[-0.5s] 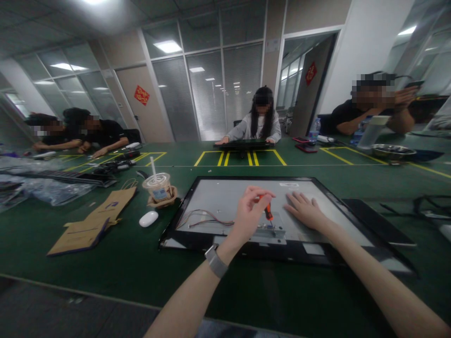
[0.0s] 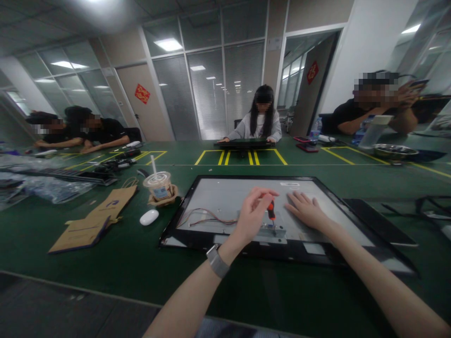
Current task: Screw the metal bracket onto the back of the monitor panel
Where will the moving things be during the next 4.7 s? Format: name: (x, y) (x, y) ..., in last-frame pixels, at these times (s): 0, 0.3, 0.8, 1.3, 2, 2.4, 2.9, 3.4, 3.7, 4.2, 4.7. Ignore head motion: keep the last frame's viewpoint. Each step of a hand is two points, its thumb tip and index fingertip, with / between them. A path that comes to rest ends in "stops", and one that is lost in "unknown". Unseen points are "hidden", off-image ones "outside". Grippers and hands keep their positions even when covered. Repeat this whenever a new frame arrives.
orange and black screwdriver: (271, 212) (269, 212) (268, 212) (271, 214) (261, 212) (262, 211) (265, 211) (271, 212) stops
left hand: (270, 195)/(278, 198) (265, 192)/(276, 193) (268, 194)/(269, 196) (275, 200)/(274, 202) (254, 190)/(260, 196) (251, 189)/(250, 189) (258, 190)/(263, 192) (273, 197)/(278, 199) (263, 192)/(275, 192) (267, 194)/(274, 195) (268, 194)/(273, 196)

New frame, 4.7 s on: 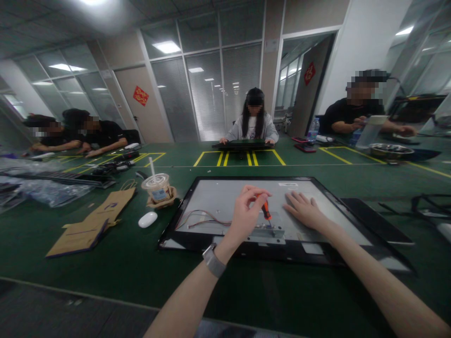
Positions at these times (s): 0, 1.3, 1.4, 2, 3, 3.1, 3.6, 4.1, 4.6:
left hand: (266, 195)/(271, 197) (256, 189)/(265, 188) (259, 191)/(268, 188) (261, 192)/(268, 187) (260, 192)/(265, 188) (262, 193)/(266, 188) (262, 192)/(266, 191) (267, 196)/(268, 192) (263, 192)/(268, 189)

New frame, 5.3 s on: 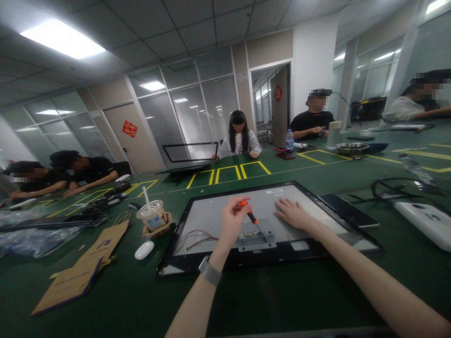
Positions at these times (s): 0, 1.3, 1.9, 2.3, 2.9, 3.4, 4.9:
orange and black screwdriver: (252, 218) (251, 219) (256, 218) (257, 220) (258, 221) (254, 219) (243, 214)
left hand: (250, 205)/(250, 199) (248, 204)/(248, 199) (251, 210)/(253, 194) (262, 220)/(269, 202) (256, 213)/(260, 203) (252, 206)/(254, 198) (248, 205)/(241, 191)
right hand: (277, 212)/(275, 203) (277, 212)/(276, 203) (277, 212)/(275, 203) (277, 212)/(276, 204) (278, 213)/(276, 204) (277, 212)/(276, 204) (270, 219)/(262, 217)

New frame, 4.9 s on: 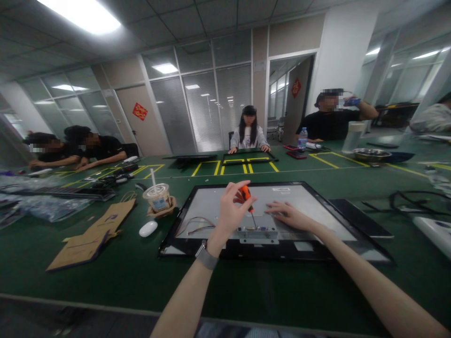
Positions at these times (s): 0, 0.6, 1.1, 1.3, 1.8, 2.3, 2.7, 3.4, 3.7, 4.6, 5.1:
orange and black screwdriver: (250, 207) (247, 206) hidden hidden hidden hidden (240, 206) (246, 204) stops
left hand: (256, 199)/(250, 183) (255, 204)/(254, 194) (258, 200)/(259, 198) (257, 200)/(254, 201) (246, 204)/(248, 211) (262, 194)/(256, 197) (241, 195)/(247, 191) (252, 205)/(253, 189) (254, 204)/(253, 195) (256, 208)/(260, 193) (245, 196)/(251, 190)

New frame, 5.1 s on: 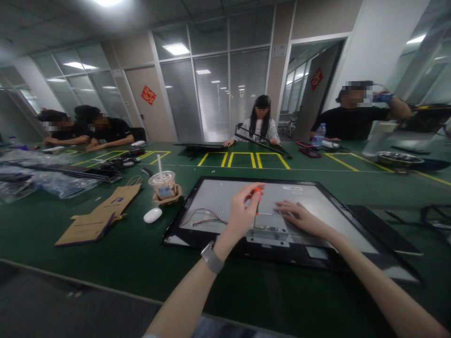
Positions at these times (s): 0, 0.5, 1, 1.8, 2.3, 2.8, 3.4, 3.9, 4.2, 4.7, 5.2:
left hand: (258, 194)/(266, 188) (260, 197)/(262, 189) (257, 196)/(257, 188) (251, 187)/(252, 192) (260, 202)/(253, 202) (263, 202)/(261, 192) (261, 198)/(259, 191) (259, 196)/(259, 190) (257, 195)/(260, 192) (253, 193)/(260, 191) (248, 190)/(257, 188)

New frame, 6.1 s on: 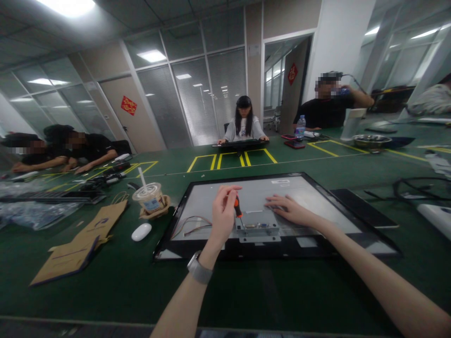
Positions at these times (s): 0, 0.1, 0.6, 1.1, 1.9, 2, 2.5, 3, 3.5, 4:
left hand: (234, 191)/(242, 191) (230, 189)/(239, 187) (243, 196)/(243, 194) (239, 194)/(244, 190) (241, 194)/(244, 192) (236, 193)/(245, 191) (239, 192)/(245, 192) (242, 194)/(243, 193) (238, 192)/(240, 195) (233, 190)/(241, 189)

